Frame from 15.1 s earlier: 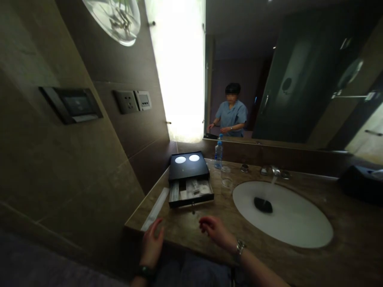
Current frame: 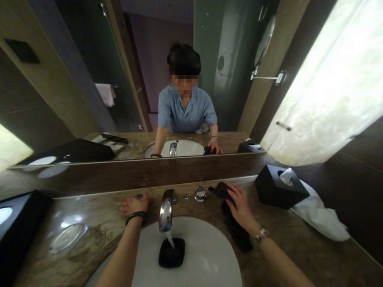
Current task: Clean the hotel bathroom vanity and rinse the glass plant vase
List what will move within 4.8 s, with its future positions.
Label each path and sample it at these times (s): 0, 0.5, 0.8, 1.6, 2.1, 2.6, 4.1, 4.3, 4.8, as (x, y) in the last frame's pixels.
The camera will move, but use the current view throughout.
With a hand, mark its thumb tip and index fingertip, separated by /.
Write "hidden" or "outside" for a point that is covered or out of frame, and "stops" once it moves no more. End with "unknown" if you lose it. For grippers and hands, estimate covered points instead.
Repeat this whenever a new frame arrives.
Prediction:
dark cleaning cloth: (233, 217) (230, 210) (206, 198) (199, 213) (220, 220) (230, 231) hidden hidden outside
black soap dish: (172, 253) (172, 253) (170, 255) (166, 262) (162, 282) outside hidden (237, 184) (241, 183)
white hand towel: (319, 214) (319, 214) (319, 214) (319, 214) (319, 214) (319, 214) (318, 196) (323, 199) outside
left hand: (146, 193)/(127, 202) (148, 225)/(139, 221) unknown
right hand: (226, 198)/(223, 190) (225, 199)/(222, 190) (192, 198)/(190, 192) (201, 215)/(185, 209) (211, 208)/(202, 197) (238, 231)/(224, 219) (308, 216)/(302, 197) (338, 198)/(329, 195) outside

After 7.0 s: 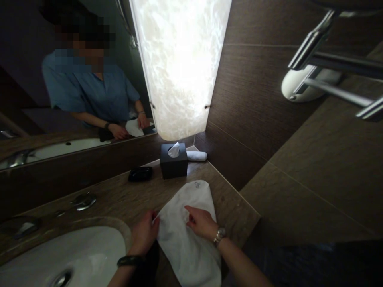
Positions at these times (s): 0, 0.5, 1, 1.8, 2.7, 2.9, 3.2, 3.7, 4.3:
white hand towel: (189, 231) (202, 227) (198, 213) (198, 209) (201, 186) (215, 183) (196, 168) (199, 174) (199, 174)
left hand: (158, 215)/(158, 218) (185, 256)/(199, 237) (185, 214)/(188, 214) (187, 218)/(187, 218) (192, 182)/(192, 185) (174, 175)/(169, 173) (165, 151)/(159, 150) stops
right hand: (189, 223)/(184, 209) (213, 217)/(209, 203) (215, 224)/(212, 211) (208, 214)/(205, 213) (198, 190)/(194, 182) (220, 187)/(211, 180) (198, 170)/(192, 165) (192, 156)/(189, 154) (197, 161)/(195, 161)

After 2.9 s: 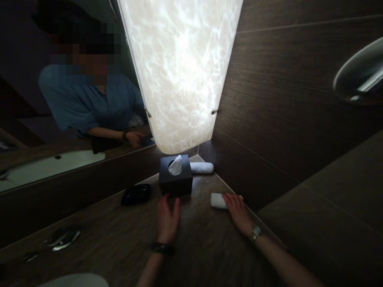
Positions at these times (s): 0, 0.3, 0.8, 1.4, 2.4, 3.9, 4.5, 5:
white hand towel: (225, 201) (202, 183) (206, 191) stops
rolled white towel: (202, 168) (202, 168) (197, 167) (201, 175) (200, 175) (203, 205) stops
black tissue box: (175, 175) (175, 174) (173, 176) (174, 176) (181, 179) (175, 190) stops
white tissue: (175, 166) (175, 166) (175, 166) (175, 166) (175, 166) (165, 168) (173, 164) (166, 158)
left hand: (177, 195)/(170, 191) (165, 166)/(158, 163) (164, 169)/(158, 166) (165, 169)/(158, 167) (167, 172)/(165, 169) (158, 168)/(162, 168) (168, 162)/(167, 150) (173, 176)/(174, 172)
right hand: (231, 207)/(220, 197) (204, 185)/(197, 178) (196, 168)/(193, 165) (202, 173)/(200, 173) (199, 179)/(196, 165) (173, 168)/(174, 163) (179, 168)/(183, 167) (171, 137)/(177, 143)

